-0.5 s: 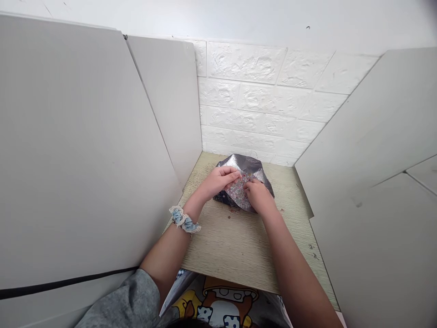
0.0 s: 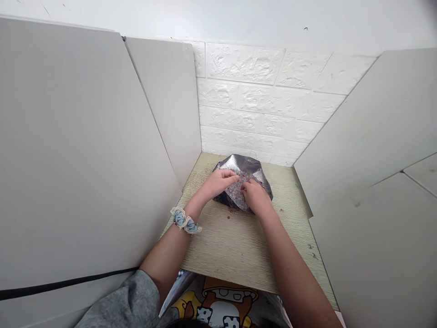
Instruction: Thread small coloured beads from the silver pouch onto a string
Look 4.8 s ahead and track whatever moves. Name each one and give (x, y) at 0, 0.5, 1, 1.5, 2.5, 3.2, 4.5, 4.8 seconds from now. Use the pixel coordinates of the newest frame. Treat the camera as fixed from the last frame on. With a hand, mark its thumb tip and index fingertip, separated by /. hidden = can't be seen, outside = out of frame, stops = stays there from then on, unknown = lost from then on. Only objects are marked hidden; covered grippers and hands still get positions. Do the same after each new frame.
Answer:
right hand: (244, 189)/(241, 192) (243, 179)/(241, 179) (244, 179)/(244, 178) (242, 180)/(242, 179) (245, 177)/(244, 178) (246, 188)/(244, 190) (243, 178)/(242, 177) (242, 180)/(243, 179)

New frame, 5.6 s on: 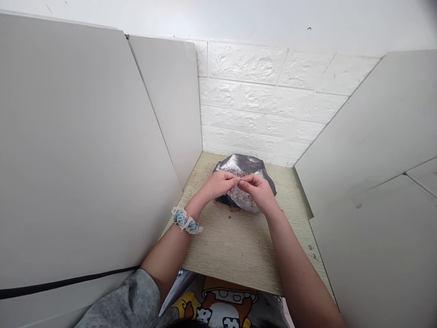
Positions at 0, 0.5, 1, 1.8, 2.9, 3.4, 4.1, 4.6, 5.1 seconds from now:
left hand: (242, 179)/(236, 190) (243, 181)/(243, 185) (236, 174)/(239, 179) (238, 171)/(237, 175) (242, 178)/(241, 183) (240, 178)/(240, 183) (239, 179)/(238, 186) stops

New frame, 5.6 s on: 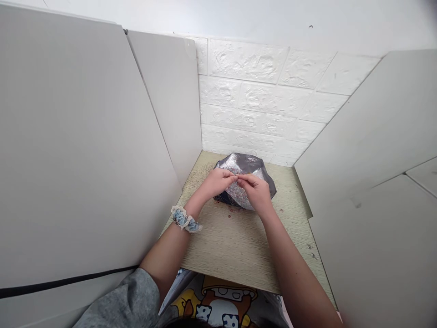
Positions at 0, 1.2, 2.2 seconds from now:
thin beading string: (237, 178) hidden (248, 187)
right hand: (239, 180)/(235, 178) (189, 223)/(182, 222) (134, 275)/(145, 276)

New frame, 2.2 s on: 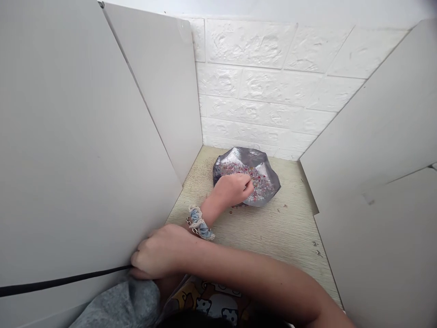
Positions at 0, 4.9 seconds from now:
thin beading string: (250, 182) (234, 161)
left hand: (249, 183)/(244, 191) (232, 159)/(235, 164)
right hand: (134, 271)/(146, 271) (277, 162)/(261, 168)

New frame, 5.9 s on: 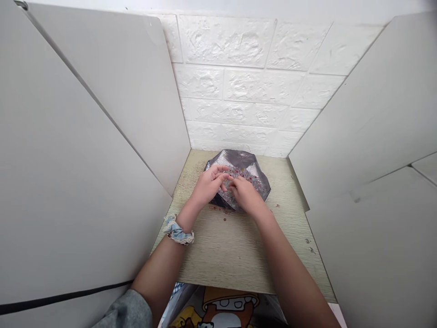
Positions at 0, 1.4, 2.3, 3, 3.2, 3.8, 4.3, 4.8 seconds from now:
left hand: (229, 175)/(229, 171) (232, 178)/(234, 180) (235, 178)/(234, 183) (233, 177)/(233, 181) (233, 177)/(232, 182) (235, 180)/(236, 183) (224, 170)/(224, 174) (227, 173)/(226, 177)
right hand: (231, 187)/(229, 191) (237, 174)/(235, 175) (235, 176)/(233, 178) (236, 178)/(232, 178) (236, 178)/(232, 179) (239, 177)/(235, 181) (232, 192)/(228, 194) (229, 195)/(226, 196)

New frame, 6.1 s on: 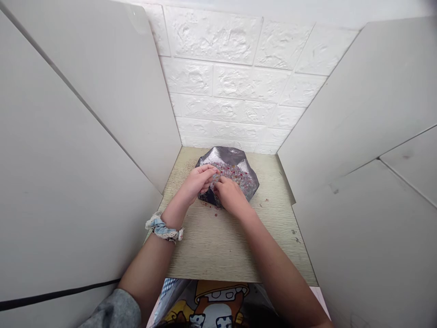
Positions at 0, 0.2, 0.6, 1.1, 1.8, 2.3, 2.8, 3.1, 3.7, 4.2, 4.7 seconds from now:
thin beading string: (216, 170) (218, 171) (222, 174) (221, 173) (221, 172) (221, 172) (224, 170) (228, 173) (238, 172) (237, 174) (235, 176)
left hand: (218, 170)/(218, 174) (219, 171)/(218, 175) (223, 174)/(222, 179) (223, 174)/(222, 179) (223, 173)/(221, 179) (222, 172)/(221, 181) (223, 174)/(223, 181) (219, 174)/(218, 182) (209, 175)/(208, 183) (201, 172)/(200, 187) (217, 176)/(207, 194)
right hand: (217, 188)/(215, 192) (221, 176)/(219, 179) (228, 170)/(227, 169) (224, 172)/(224, 171) (223, 172)/(224, 171) (223, 172)/(220, 175) (231, 170)/(226, 172) (238, 166)/(234, 168) (278, 166)/(278, 166) (287, 166)/(282, 165) (276, 159)/(272, 164)

